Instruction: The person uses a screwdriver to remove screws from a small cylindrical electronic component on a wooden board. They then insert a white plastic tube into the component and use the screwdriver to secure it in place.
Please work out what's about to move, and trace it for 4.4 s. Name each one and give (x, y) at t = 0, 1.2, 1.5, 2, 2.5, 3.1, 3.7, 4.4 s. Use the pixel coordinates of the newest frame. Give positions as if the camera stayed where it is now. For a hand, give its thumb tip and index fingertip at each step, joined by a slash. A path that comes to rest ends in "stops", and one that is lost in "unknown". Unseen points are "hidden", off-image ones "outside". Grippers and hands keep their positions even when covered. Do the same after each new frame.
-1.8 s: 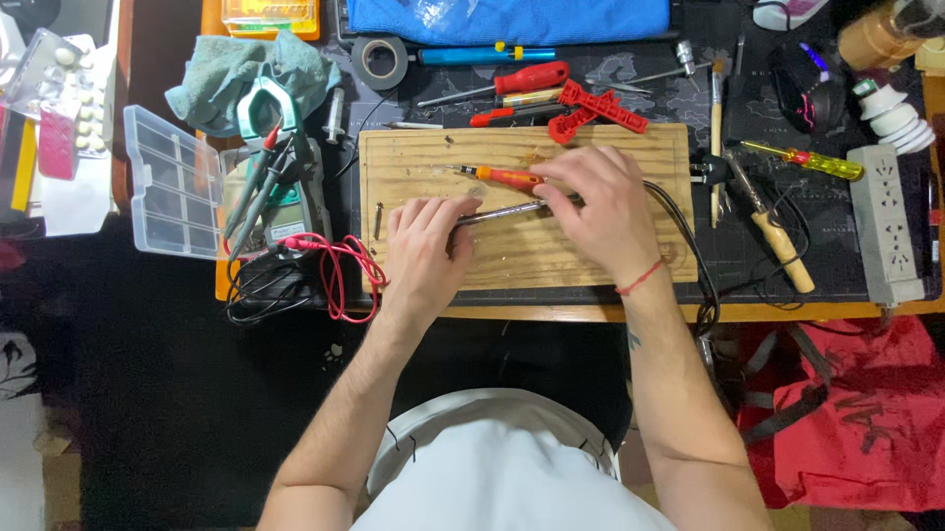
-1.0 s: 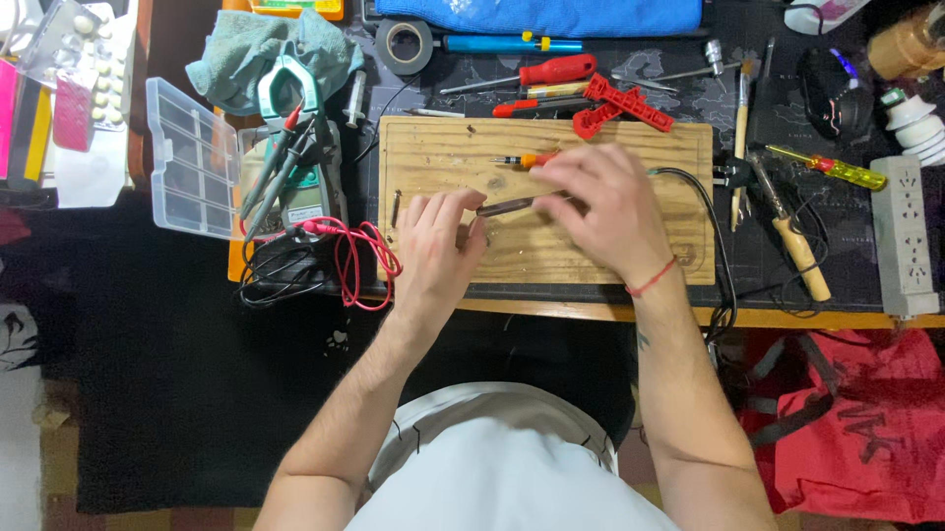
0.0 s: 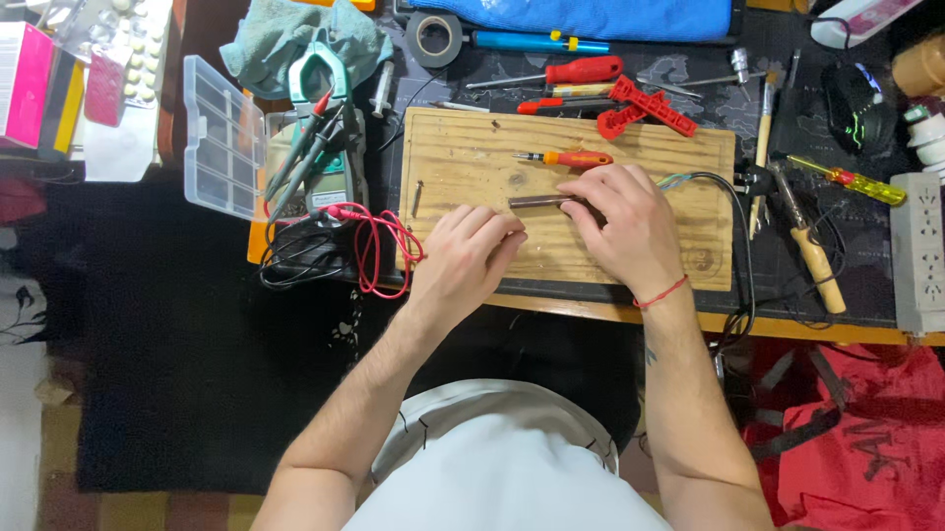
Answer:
thin white tube tip: (464, 106) (464, 106) (464, 106) (458, 108) (470, 96) (534, 202) (537, 216) (512, 200)
left hand: (522, 234)/(520, 232) (528, 220)/(525, 209) (526, 217)/(522, 202) (523, 209)/(517, 196) (525, 215)/(517, 199) (519, 211)/(511, 174) (520, 218)/(528, 208) (497, 204)/(495, 202)
right hand: (565, 199)/(561, 191) (530, 146)/(529, 136) (494, 95)/(496, 90) (478, 112)/(493, 110) (495, 99)/(511, 103) (560, 210)/(555, 205) (557, 216)/(553, 207) (568, 206)/(572, 194)

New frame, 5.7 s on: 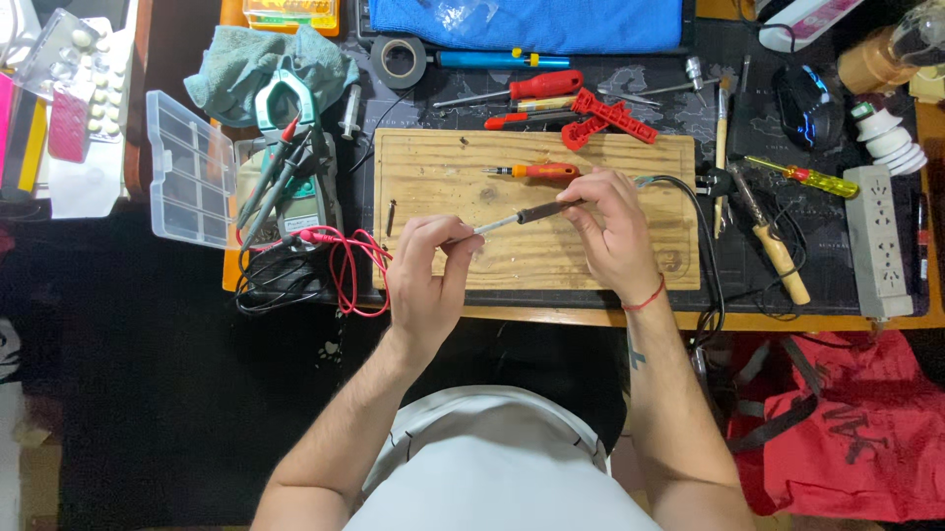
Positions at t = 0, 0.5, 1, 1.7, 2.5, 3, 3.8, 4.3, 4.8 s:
soldering iron metal barrel with cord: (558, 207) (555, 205) (552, 205) (549, 210) (549, 212) (548, 212) (547, 211) (543, 214) (541, 214)
left hand: (475, 232)/(466, 230) (467, 228)/(460, 229) (466, 227)/(460, 226) (472, 221)/(472, 216) (493, 228)/(492, 220) (480, 224)/(478, 218) stops
right hand: (566, 207)/(560, 199) (563, 206)/(558, 196) (562, 206)/(556, 197) (557, 210)/(553, 199) (551, 214)/(550, 199) (552, 212)/(561, 190) (555, 211)/(554, 199) (549, 215)/(541, 203) (541, 221)/(540, 206)

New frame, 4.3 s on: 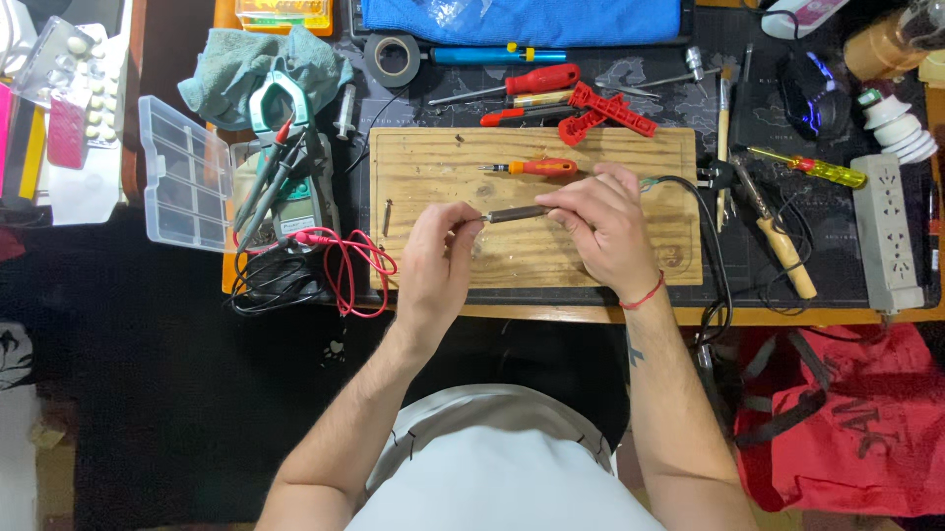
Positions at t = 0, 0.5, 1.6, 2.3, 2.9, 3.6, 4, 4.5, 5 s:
right hand: (545, 212)/(536, 200) (537, 219)/(536, 203) (548, 206)/(546, 196) (550, 206)/(547, 200) (547, 208)/(546, 196) (548, 210)/(557, 178) (549, 210)/(556, 178) (543, 211)/(542, 199) (542, 211)/(539, 199)

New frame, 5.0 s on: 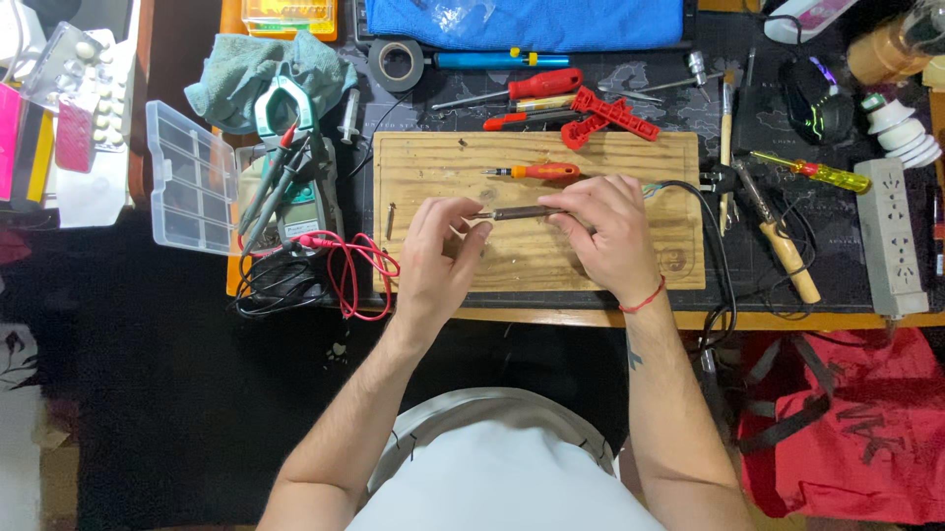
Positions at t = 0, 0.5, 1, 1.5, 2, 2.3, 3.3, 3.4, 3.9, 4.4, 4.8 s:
left hand: (490, 224)/(481, 208) (483, 222)/(479, 219) (464, 216)/(466, 214) (470, 219)/(473, 213) (468, 222)/(471, 205) (460, 234)/(474, 198) (485, 228)/(487, 204) stops

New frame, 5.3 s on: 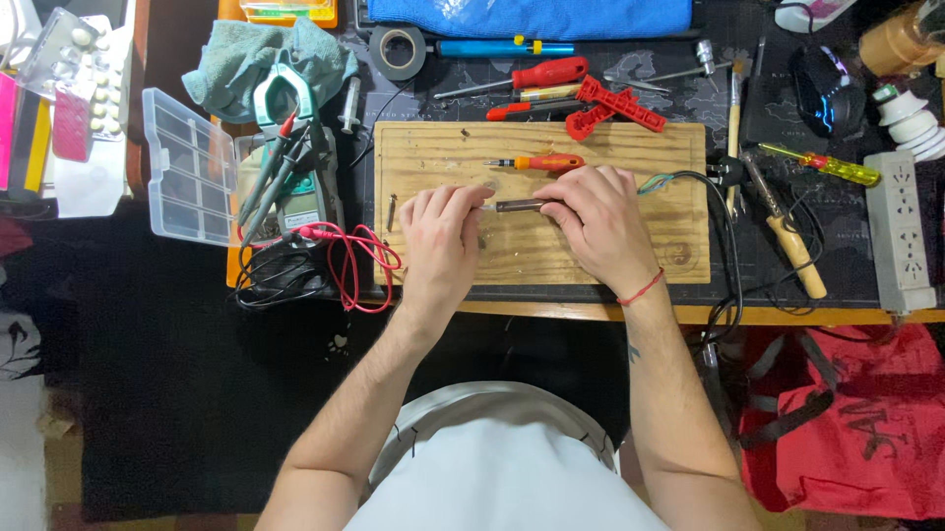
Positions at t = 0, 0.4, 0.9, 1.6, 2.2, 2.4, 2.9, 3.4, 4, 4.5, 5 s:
soldering iron metal barrel with cord: (539, 205) (538, 206) (533, 208) (526, 210) (523, 210) (518, 213) (517, 214) (516, 215) (514, 215) (501, 213) (500, 212)
small dark screw: (465, 131) (465, 131) (465, 131) (499, 167) (502, 207) (497, 209) stops
left hand: (477, 214)/(491, 198) (477, 214)/(494, 202) (445, 234)/(472, 196) (482, 226)/(493, 211) (493, 217)/(494, 207) (492, 220)/(492, 209) stops
right hand: (539, 204)/(538, 197) (537, 207)/(537, 199) (474, 141)/(474, 134) (523, 170)/(509, 163) (514, 208)/(501, 201) (508, 206)/(497, 200) (508, 211)/(500, 211) (508, 208)/(501, 207) (503, 209)/(501, 209) (503, 209)/(503, 210) (500, 207)/(507, 203)

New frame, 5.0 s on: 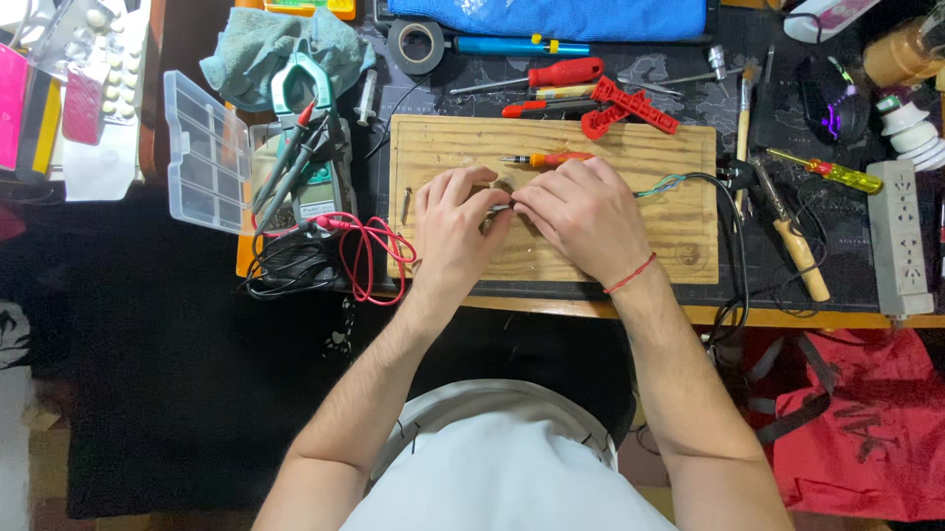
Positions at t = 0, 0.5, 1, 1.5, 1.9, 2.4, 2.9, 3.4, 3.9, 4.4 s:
soldering iron metal barrel with cord: (517, 207) (527, 207) (528, 207) (540, 205) (528, 207) stops

